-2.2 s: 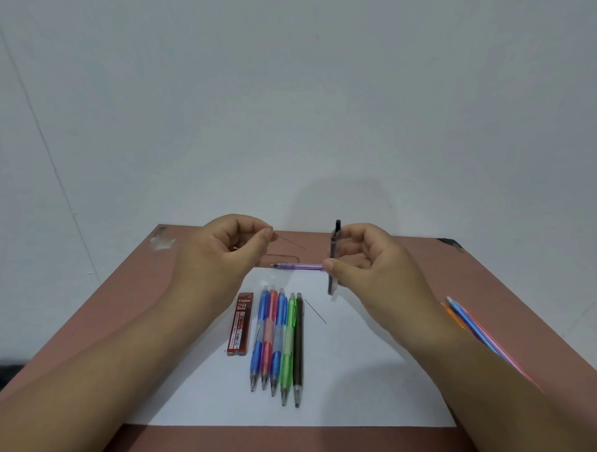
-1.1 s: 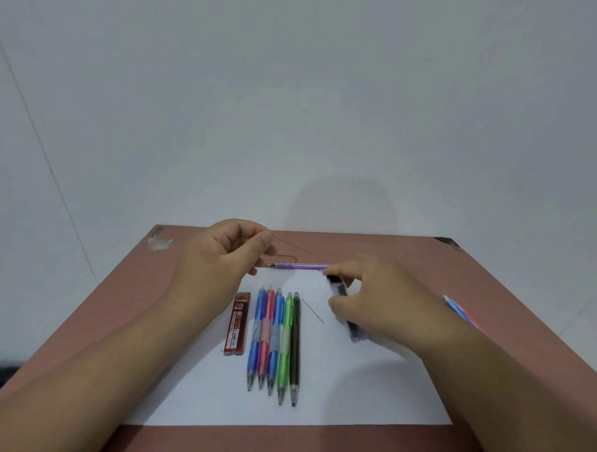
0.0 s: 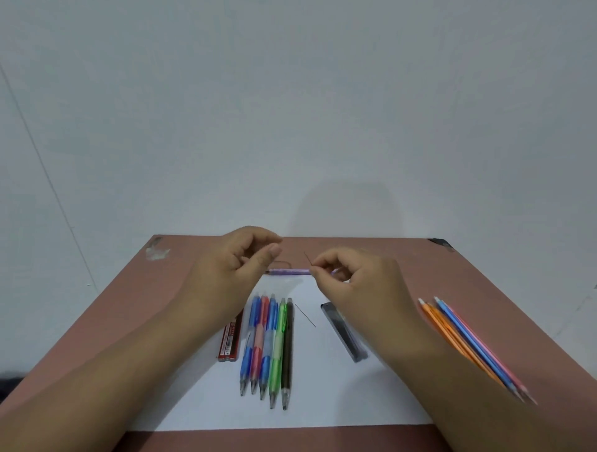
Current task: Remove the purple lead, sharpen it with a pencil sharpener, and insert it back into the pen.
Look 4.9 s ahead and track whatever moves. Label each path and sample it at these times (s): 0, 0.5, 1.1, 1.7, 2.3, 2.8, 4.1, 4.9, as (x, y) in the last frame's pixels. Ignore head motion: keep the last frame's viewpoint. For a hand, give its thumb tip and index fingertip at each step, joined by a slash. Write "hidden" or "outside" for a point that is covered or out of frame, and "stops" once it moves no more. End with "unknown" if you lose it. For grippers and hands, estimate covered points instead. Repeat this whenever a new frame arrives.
purple mechanical pencil: (294, 272) (315, 272) (271, 259) (277, 254) (278, 256) (283, 259) (275, 258) (284, 263)
thin pencil lead: (308, 259) (346, 239) (314, 235) (305, 243) hidden hidden hidden hidden
small clear pencil cap: hidden (326, 282) (326, 282) (326, 282) (326, 282) hidden hidden (320, 250)
left hand: (280, 242)/(283, 240) (305, 263)/(311, 258) (274, 255)/(275, 249) (279, 260)/(289, 244) (279, 260)/(285, 248) (284, 263)/(292, 249) (278, 263)/(279, 250) (281, 267)/(286, 256)
right hand: (319, 270)/(314, 272) (342, 248)/(340, 250) (335, 240)/(331, 236) (319, 250)/(315, 239) (313, 256)/(309, 246) (309, 259)/(304, 244) (336, 250)/(330, 244) (325, 253)/(319, 242)

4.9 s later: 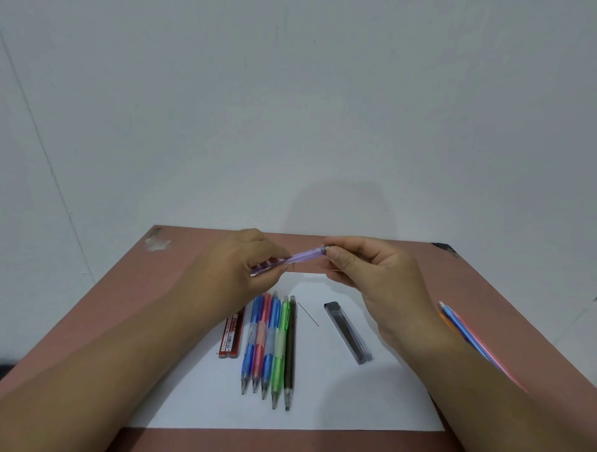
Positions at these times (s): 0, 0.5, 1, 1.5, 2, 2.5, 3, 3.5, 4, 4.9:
purple mechanical pencil: (290, 260) (336, 257) (372, 264) (378, 268) (380, 269) (380, 267) stops
small clear pencil cap: (328, 248) (366, 232) (403, 228) (417, 237) (421, 241) (423, 239) (426, 237) stops
left hand: (286, 264)/(291, 253) (322, 272)/(331, 265) (297, 224)/(338, 303) (301, 235)/(344, 307) (302, 234)/(342, 305) (302, 232)/(341, 304) (303, 231)/(345, 303) stops
right hand: (332, 252)/(328, 240) (352, 231)/(338, 238) (404, 219)/(382, 241) (413, 229)/(402, 251) (414, 235)/(409, 255) (417, 234)/(410, 256) (423, 231)/(411, 256) stops

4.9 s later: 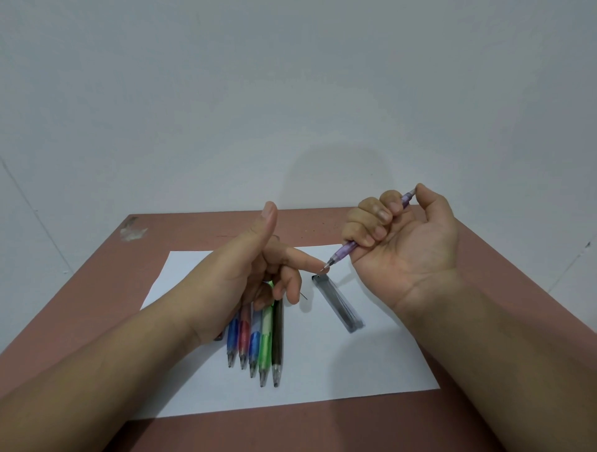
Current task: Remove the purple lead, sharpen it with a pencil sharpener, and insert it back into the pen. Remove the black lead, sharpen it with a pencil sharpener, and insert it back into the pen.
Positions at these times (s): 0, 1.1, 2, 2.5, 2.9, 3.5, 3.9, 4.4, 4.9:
purple mechanical pencil: (369, 229) (351, 256) (353, 253) (343, 236) (335, 235) (492, 265) (482, 291) (470, 292) hidden
small clear pencil cap: (413, 191) hidden hidden (367, 191) (339, 188) hidden hidden hidden hidden
left hand: (274, 202)/(330, 272) (304, 301)/(303, 278) (320, 299)/(299, 282) (311, 283)/(288, 272) (326, 296)/(318, 261) (499, 356)/(473, 281) (505, 368)/(478, 288) (482, 369)/(453, 293) (259, 308)/(262, 269)
right hand: (409, 186)/(398, 213) (370, 207)/(373, 227) (371, 206)/(374, 224) (353, 193)/(332, 197) (326, 209)/(325, 202) (480, 265)/(473, 235) (474, 274)/(460, 257) (466, 275)/(451, 276) (356, 291)/(336, 274)

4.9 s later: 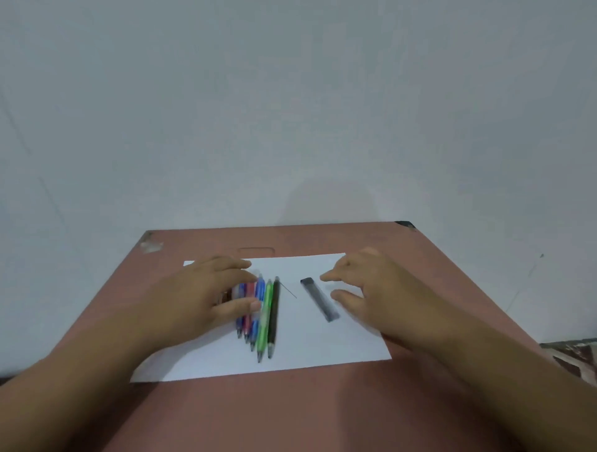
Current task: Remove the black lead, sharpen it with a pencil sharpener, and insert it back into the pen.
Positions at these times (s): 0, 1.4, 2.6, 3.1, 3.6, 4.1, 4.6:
black mechanical pencil: (274, 317) (254, 232) (235, 244) (237, 246) (238, 246) (236, 246) (242, 247)
tiny pencil eraser: hidden hidden (273, 243) (276, 247) (278, 249) (299, 269) (299, 269)
left hand: (259, 299)/(261, 274) (254, 237)/(260, 234) (236, 250)/(242, 250) (240, 253)/(243, 258) (245, 255)/(250, 257) (242, 255)/(245, 256) (247, 256)/(253, 251)
right hand: (332, 289)/(317, 276) (280, 233)/(276, 232) (299, 258)/(285, 237) (298, 263)/(289, 240) (281, 248)/(278, 251) (304, 267)/(315, 266) (281, 251)/(275, 244)

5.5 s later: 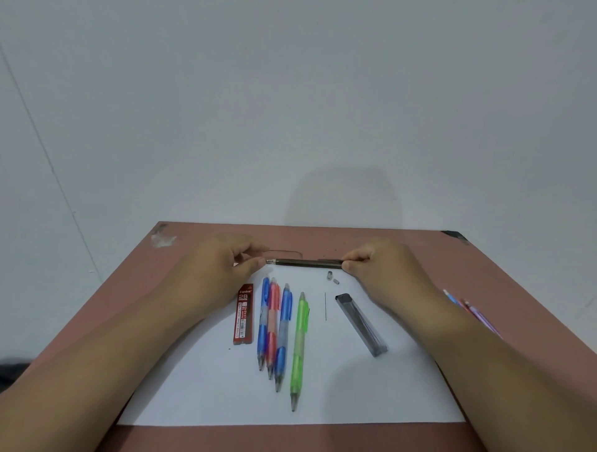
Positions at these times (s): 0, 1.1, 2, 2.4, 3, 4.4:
clear lead case with black cap: (361, 324) (361, 320) (308, 274) (320, 260) (357, 227) (317, 242)
left hand: (265, 255)/(271, 247) (271, 255)/(276, 242) (287, 252)/(301, 245) (285, 244)/(301, 239) (282, 233)/(301, 233) (291, 256)/(309, 261)
right hand: (346, 263)/(342, 269) (338, 307)/(369, 300) (305, 284)/(298, 262) (317, 270)/(302, 250) (346, 227)/(351, 219) (336, 243)/(304, 215)

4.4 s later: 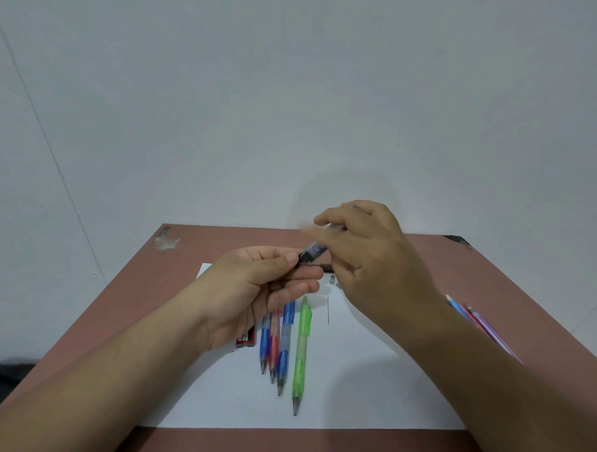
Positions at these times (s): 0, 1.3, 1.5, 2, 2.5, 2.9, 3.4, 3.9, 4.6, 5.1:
clear lead case with black cap: (320, 246) (327, 238) (325, 241) (320, 244) (337, 238) (348, 237) (356, 236) (339, 248) (330, 275) (343, 326)
thin pencil lead: hidden hidden hidden hidden (306, 251) (303, 245) (296, 233) stops
left hand: (294, 260)/(312, 265) (297, 258)/(305, 259) (301, 261)/(303, 257) (299, 256)/(302, 262) (287, 247)/(288, 260) (277, 244)/(278, 258) (263, 237)/(269, 251) (265, 233)/(268, 248) (266, 237)/(267, 251) (267, 240)/(268, 251)
right hand: (339, 247)/(308, 219) (349, 242)/(324, 221) (344, 244)/(322, 224) (338, 247)/(318, 228) (354, 246)/(329, 224) (358, 249)/(336, 225) (350, 242)/(343, 226) (332, 248)/(339, 221) (320, 273)/(319, 240) (328, 330)/(305, 299)

